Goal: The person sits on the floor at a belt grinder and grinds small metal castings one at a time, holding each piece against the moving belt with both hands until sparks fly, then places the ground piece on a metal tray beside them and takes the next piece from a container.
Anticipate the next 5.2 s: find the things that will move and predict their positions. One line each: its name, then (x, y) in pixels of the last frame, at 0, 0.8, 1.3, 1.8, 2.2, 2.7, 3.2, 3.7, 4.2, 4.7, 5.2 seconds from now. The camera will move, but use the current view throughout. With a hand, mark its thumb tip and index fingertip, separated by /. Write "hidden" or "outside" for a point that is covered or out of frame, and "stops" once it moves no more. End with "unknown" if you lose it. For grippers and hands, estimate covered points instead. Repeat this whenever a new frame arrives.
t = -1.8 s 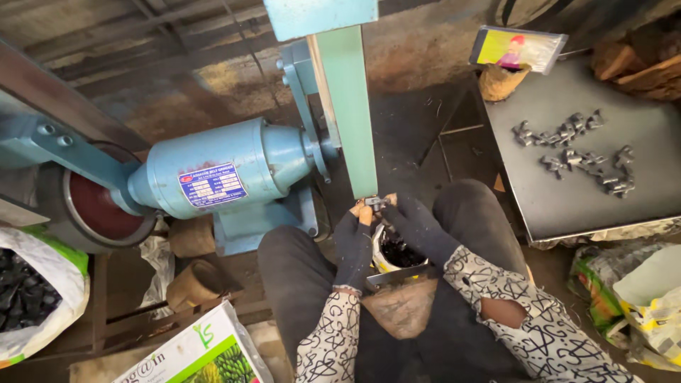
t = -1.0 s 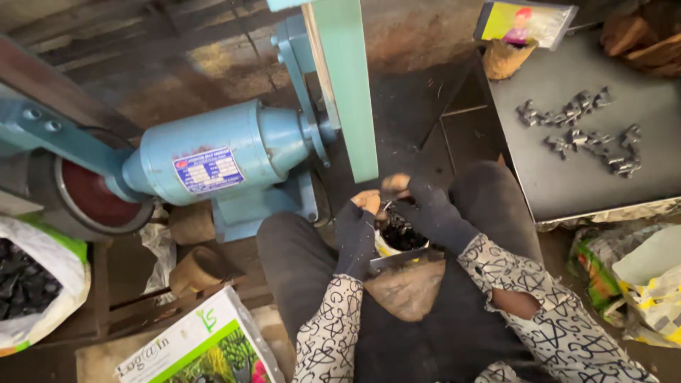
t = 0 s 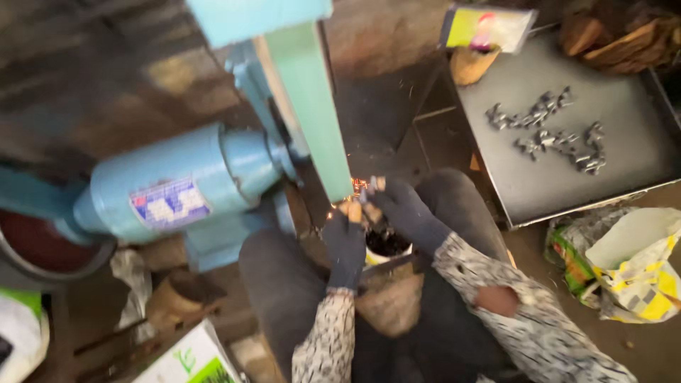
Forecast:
small metal casting: (497, 116) (391, 219) (347, 218) (350, 206) (357, 198) (355, 208) (349, 202) (365, 210) (353, 196) (361, 197) hidden
small metal casting: (517, 120) (517, 120) (517, 120) (517, 120) (517, 120) (517, 120) (517, 120) (517, 120) (517, 120) (517, 120) (435, 173)
left hand: (357, 208)/(358, 211) (362, 213)/(377, 217) (337, 215)/(347, 208) (342, 212)/(346, 207) (350, 210)/(353, 210) (353, 213)/(353, 203) (343, 208)/(346, 204) (354, 209)/(359, 207) (345, 209)/(350, 206) (354, 209)/(357, 210) (396, 244)/(386, 239)
right hand: (371, 195)/(367, 196) (387, 226)/(374, 195) (345, 226)/(347, 236) (352, 215)/(352, 219) (361, 211)/(358, 211) (364, 220)/(362, 208) (359, 205)/(361, 204) (379, 213)/(371, 199) (357, 201)/(356, 203) (369, 190)/(365, 191) (506, 124)/(509, 118)

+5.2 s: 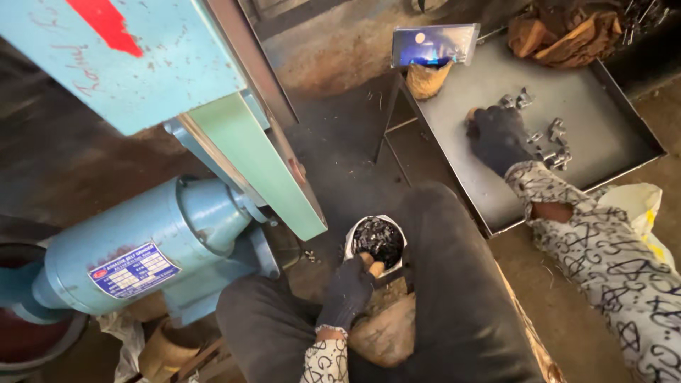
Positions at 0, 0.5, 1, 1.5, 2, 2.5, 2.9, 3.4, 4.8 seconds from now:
small metal casting: (405, 192) (331, 261) (322, 235) (327, 238) (331, 226) (328, 237) (340, 224) (338, 242) hidden
small metal casting: (491, 152) (491, 152) (491, 152) (491, 152) (491, 152) (491, 152) (491, 152) (491, 152) (359, 227)
left hand: (380, 266)/(371, 262) (309, 250)/(317, 242) (314, 243)/(319, 232) (321, 245)/(323, 234) (328, 242)/(329, 239) (321, 241)/(326, 230) (331, 237)/(331, 234) (332, 250)/(324, 237) (344, 237)/(351, 229)
right hand: (469, 131)/(470, 124) (344, 244)/(343, 240) (332, 249)/(329, 249) (333, 249)/(332, 244) (336, 235)/(334, 237) (333, 238)/(330, 248) (350, 230)/(348, 228) (342, 245)/(341, 247) (361, 226)/(366, 216)

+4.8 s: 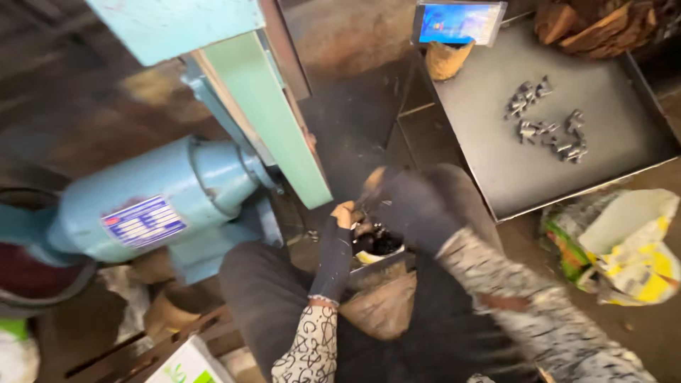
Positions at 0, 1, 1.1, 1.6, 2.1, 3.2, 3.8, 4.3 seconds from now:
small metal casting: (365, 202) (332, 210) (333, 210) (339, 202) (335, 216) (343, 212) (340, 198) hidden
left hand: (349, 212)/(356, 206) (325, 216)/(331, 211) (327, 218)/(332, 209) (331, 215)/(334, 215) (333, 221)/(337, 210) (335, 223)/(327, 210) (335, 207)/(342, 206) (382, 250)/(371, 249)
right hand: (367, 201)/(372, 193) (332, 222)/(335, 227) (337, 224)/(342, 225) (344, 215)/(341, 213) (344, 228)/(334, 226) (348, 217)/(347, 217) (349, 194)/(346, 194) (499, 78)/(535, 58)

